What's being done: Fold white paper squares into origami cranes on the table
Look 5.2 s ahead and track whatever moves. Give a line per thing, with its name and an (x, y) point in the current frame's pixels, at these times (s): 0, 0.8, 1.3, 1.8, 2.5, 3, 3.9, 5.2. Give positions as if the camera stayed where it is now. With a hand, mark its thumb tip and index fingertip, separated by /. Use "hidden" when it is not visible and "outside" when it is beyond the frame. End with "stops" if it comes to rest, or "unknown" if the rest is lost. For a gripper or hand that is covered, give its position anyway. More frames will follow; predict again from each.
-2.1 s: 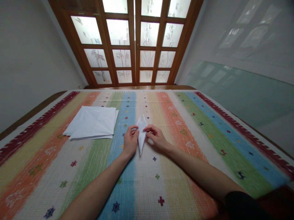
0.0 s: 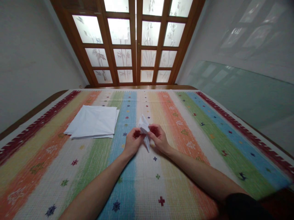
right hand: (148, 133)/(149, 128) (146, 134)/(147, 136) (146, 134)/(147, 129) (144, 136)/(146, 131) (145, 136)/(145, 136) (146, 133)/(149, 135) (147, 134)/(148, 133) (144, 137)/(146, 134)

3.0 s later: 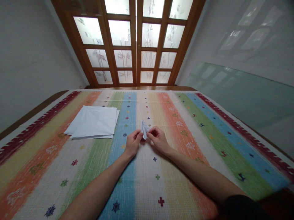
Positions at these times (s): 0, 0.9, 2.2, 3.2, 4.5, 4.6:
white origami crane: (144, 130) (144, 127) (143, 128) (143, 128) (145, 136) (146, 137)
left hand: (145, 133)/(145, 137) (145, 134)/(143, 134) (146, 135)/(144, 135) (144, 135)/(141, 137) (146, 137)/(144, 142) (148, 138)/(144, 143)
right hand: (146, 134)/(149, 135) (147, 134)/(148, 133) (144, 138)/(145, 135) (145, 136)/(148, 133) (147, 143)/(148, 138) (149, 143)/(148, 139)

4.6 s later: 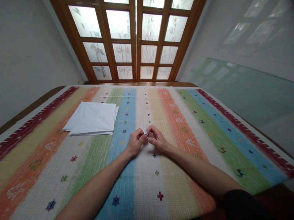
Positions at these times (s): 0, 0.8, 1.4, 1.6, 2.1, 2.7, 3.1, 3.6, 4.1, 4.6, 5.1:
white origami crane: (146, 133) (145, 130) (144, 123) (144, 123) (141, 128) (144, 132) (145, 133) (145, 133) (145, 135) (143, 132) (143, 132)
left hand: (147, 134)/(143, 139) (140, 127)/(141, 133) (130, 121)/(131, 123) (131, 121)/(132, 123) (139, 127)/(136, 122) (145, 131)/(147, 131) (147, 133)/(148, 132) (146, 133)/(147, 133) (145, 133)/(146, 135) (143, 130)/(143, 132) (140, 128)/(137, 123)
right hand: (148, 139)/(148, 135) (151, 129)/(152, 131) (157, 125)/(158, 125) (157, 125)/(158, 124) (145, 134)/(145, 136) (151, 130)/(145, 126) (149, 131)/(145, 133) (148, 132)/(147, 135) (146, 136)/(144, 138) (146, 133)/(144, 129) (145, 130)/(146, 131)

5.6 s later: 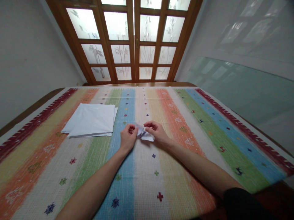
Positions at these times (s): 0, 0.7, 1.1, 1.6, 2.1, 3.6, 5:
white origami crane: (143, 133) (142, 127) (146, 123) (145, 123) (172, 109) (177, 113) (177, 113)
white paper square: (92, 119) (92, 119) (92, 119) (92, 119) (92, 119) (133, 129) (145, 128)
left hand: (138, 128)/(136, 130) (134, 125)/(132, 128) (136, 123)/(135, 130) (132, 122)/(132, 129) (131, 122)/(132, 130) (140, 140)/(142, 139) (141, 133)/(145, 123)
right hand: (145, 129)/(145, 127) (147, 126)/(148, 130) (155, 117)/(153, 121) (154, 117)/(153, 120) (181, 108)/(179, 114) (155, 137)/(152, 127) (153, 130)/(145, 121)

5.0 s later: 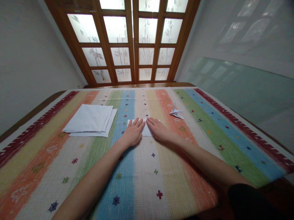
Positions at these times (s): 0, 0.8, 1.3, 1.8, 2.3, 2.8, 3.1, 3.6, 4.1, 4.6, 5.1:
white paper square: (145, 128) (145, 128) (144, 128) (139, 130) (137, 128) (138, 129) (138, 128) (145, 127) (144, 132) stops
left hand: (141, 133)/(145, 124) (139, 132)/(136, 121) (147, 138)/(146, 138) (143, 140)/(142, 141) (141, 136)/(143, 132) (143, 139)/(141, 137) (139, 137)/(139, 139) (140, 127)/(136, 126) (139, 137)/(143, 132) (142, 138)/(145, 130) (142, 141)/(142, 132)
right hand: (153, 130)/(145, 122) (156, 137)/(155, 127) (158, 136)/(157, 137) (152, 143)/(148, 139) (152, 131)/(150, 127) (158, 130)/(156, 127) (164, 126)/(162, 119) (153, 141)/(150, 138) (152, 140)/(151, 140) (151, 134)/(153, 133) (155, 137)/(152, 136)

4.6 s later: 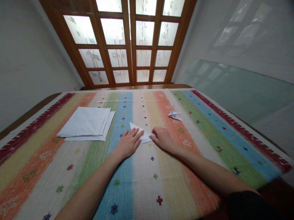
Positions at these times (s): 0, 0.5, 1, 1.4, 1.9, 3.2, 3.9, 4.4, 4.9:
white paper square: (143, 134) (143, 134) (142, 134) (142, 134) (142, 134) (141, 131) (140, 132) (142, 133) (139, 123)
left hand: (140, 140)/(144, 132) (141, 143)/(140, 134) (142, 146)/(137, 149) (142, 144)/(140, 147) (140, 140)/(137, 144) (140, 138)/(138, 141) (141, 139)/(138, 142) (146, 146)/(141, 142) (135, 129)/(133, 132)
right hand: (150, 136)/(152, 135) (154, 139)/(151, 138) (155, 140)/(156, 143) (154, 137)/(156, 140) (153, 135)/(155, 138) (152, 133)/(154, 136) (150, 133)/(152, 139) (154, 139)/(154, 141) (155, 133)/(157, 118)

